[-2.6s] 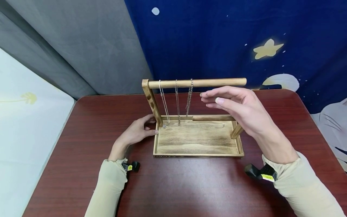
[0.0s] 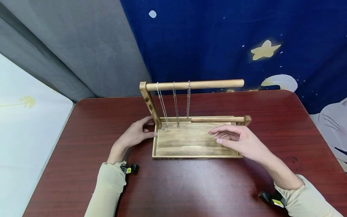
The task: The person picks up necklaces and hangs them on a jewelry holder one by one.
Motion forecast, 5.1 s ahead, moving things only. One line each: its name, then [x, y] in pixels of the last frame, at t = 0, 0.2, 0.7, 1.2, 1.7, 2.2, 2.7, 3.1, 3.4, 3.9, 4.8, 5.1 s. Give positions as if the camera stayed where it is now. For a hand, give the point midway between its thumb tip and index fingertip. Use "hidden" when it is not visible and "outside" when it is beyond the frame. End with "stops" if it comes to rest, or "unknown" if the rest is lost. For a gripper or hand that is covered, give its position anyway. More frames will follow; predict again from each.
right hand: [212, 136] [210, 137] [207, 135] [206, 133] [203, 129] [202, 128] [200, 129] [200, 129] [199, 129] [198, 130] [202, 130] [206, 129]

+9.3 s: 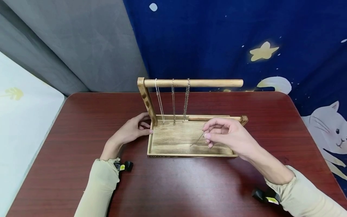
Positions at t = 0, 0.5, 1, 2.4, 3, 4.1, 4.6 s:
thin silver necklace with small pendant: [201, 137] [215, 132] [226, 129] [258, 114] [265, 104] [250, 96] [240, 92]
right hand: [202, 134] [216, 127] [230, 124] [276, 103] [280, 92] [261, 78] [252, 72]

